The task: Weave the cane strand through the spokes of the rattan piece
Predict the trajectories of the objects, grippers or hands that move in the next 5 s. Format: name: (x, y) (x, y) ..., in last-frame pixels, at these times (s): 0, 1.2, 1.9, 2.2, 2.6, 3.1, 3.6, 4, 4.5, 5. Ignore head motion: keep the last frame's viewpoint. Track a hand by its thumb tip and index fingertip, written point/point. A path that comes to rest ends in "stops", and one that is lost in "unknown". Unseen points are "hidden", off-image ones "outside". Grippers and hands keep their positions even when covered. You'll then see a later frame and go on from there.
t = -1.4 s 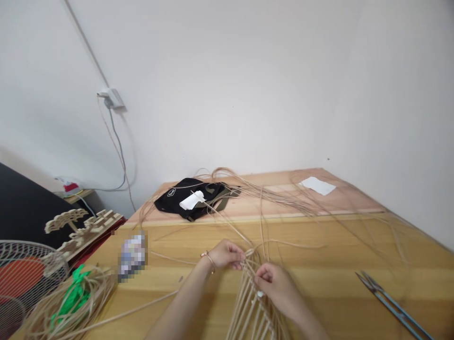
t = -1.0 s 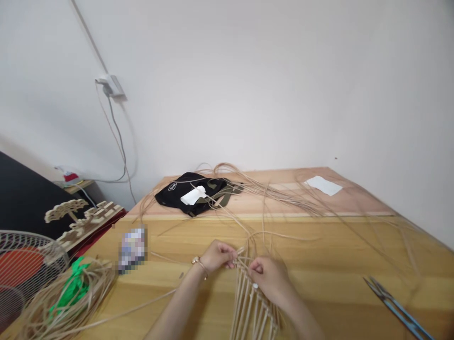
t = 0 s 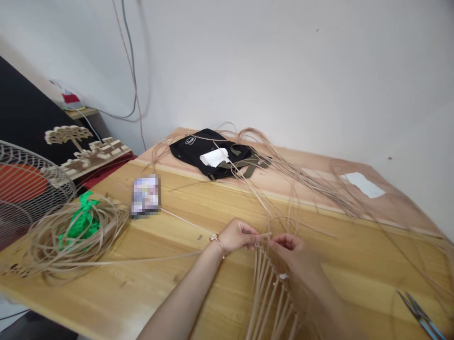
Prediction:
long cane weaving strand: (273, 241) (276, 252) (277, 253) (277, 253) (273, 249) (275, 264) (275, 250) stops
right hand: (268, 241)/(271, 245) (265, 240)/(268, 242) (273, 230)/(264, 238) (269, 237)/(264, 237) (274, 236)/(268, 234) (275, 269)/(276, 276) (273, 249)/(272, 255) (274, 249)/(276, 258) (267, 240)/(275, 237) (269, 240)/(269, 244)

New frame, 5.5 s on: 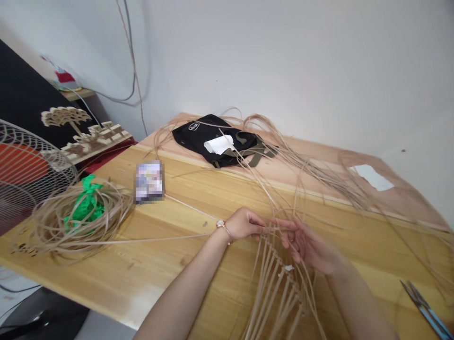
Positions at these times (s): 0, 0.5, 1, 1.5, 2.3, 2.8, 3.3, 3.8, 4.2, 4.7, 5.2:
woven rattan piece with spokes: (277, 280) (277, 280) (279, 277) (278, 271) (277, 277) stops
long cane weaving strand: (285, 236) (277, 228) (295, 178) (295, 198) (288, 214) stops
right hand: (290, 218)/(271, 223) (289, 219)/(275, 214) (347, 102)/(318, 119) (306, 203)/(305, 211) (279, 232)/(273, 230) (280, 233)/(275, 231) (281, 233)/(275, 232) (280, 233)/(275, 232) (281, 233)/(275, 232) (279, 237)/(274, 232) (278, 239)/(273, 231)

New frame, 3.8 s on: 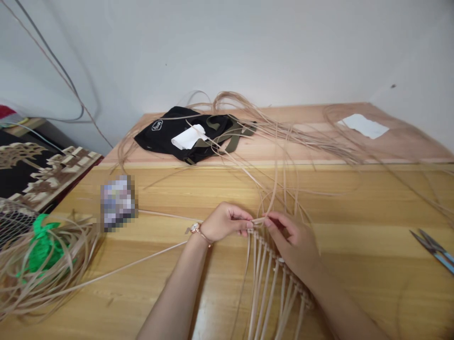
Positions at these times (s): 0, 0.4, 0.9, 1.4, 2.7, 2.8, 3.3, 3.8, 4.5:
woven rattan piece with spokes: (273, 271) (273, 272) (273, 271) (273, 272) (273, 274) (274, 274) (275, 275) (268, 281) (269, 270)
long cane weaving strand: (274, 195) (274, 195) (274, 196) (272, 196) (276, 195) (275, 194) (271, 192) (258, 193) (258, 192)
right hand: (267, 220)/(263, 219) (268, 220)/(263, 219) (268, 224)/(262, 220) (266, 227)/(260, 220) (267, 219)/(268, 224) (267, 219)/(266, 223) (269, 219)/(271, 228) (263, 213)/(260, 218) (258, 212)/(258, 217)

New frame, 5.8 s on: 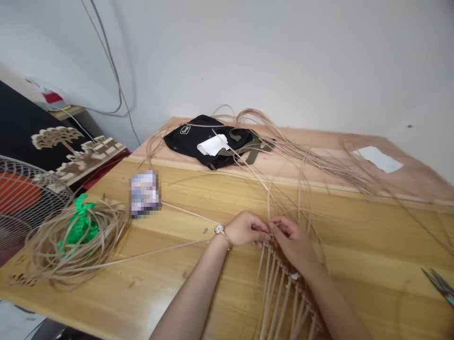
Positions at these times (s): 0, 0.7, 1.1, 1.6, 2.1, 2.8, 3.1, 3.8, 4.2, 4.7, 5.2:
long cane weaving strand: (269, 203) (292, 213) stops
left hand: (276, 240)/(271, 242) (275, 239)/(272, 241) (273, 239)/(269, 242) (273, 239)/(271, 241) (272, 238)/(272, 240) (268, 231)/(272, 238) (269, 232)/(272, 238) (272, 237)/(273, 240) (260, 229)/(270, 237) (262, 230)/(270, 237) (267, 237)/(272, 238)
right hand: (270, 224)/(268, 226) (273, 234)/(270, 232) stops

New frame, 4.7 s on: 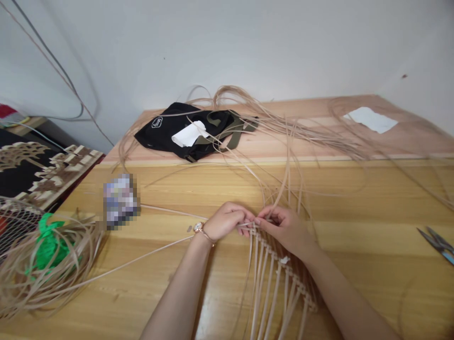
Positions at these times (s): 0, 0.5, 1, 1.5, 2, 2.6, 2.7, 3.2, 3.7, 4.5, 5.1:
left hand: (246, 219)/(257, 224) (253, 225)/(259, 225) (253, 225)/(260, 225) (250, 224)/(259, 225) (250, 223)/(259, 225) (254, 223)/(260, 225) (257, 223)/(260, 226) (261, 224)/(259, 227) stops
right hand: (256, 219)/(258, 222) (257, 220)/(258, 223) (258, 220)/(258, 222) (257, 219)/(258, 222) (257, 219)/(258, 222) (258, 219)/(257, 222) (258, 219)/(258, 223) (257, 219)/(258, 222) (258, 217)/(258, 221) (266, 220)/(263, 220) (256, 212)/(251, 212)

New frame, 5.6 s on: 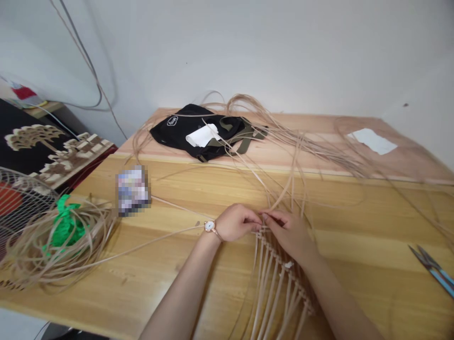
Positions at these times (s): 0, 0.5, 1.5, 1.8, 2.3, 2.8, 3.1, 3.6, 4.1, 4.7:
long cane weaving strand: (282, 195) (277, 197) (273, 197) (275, 196) (274, 199) (272, 200) (270, 201) (270, 199) (272, 197) (273, 195)
left hand: (261, 227)/(262, 232) (240, 228)/(258, 230) unknown
right hand: (264, 216)/(256, 212) (261, 217)/(255, 216) (259, 216)/(260, 222) (261, 215)/(261, 221) (262, 216)/(268, 226) (262, 218)/(267, 227) (263, 220)/(267, 229) (263, 217)/(265, 225) stops

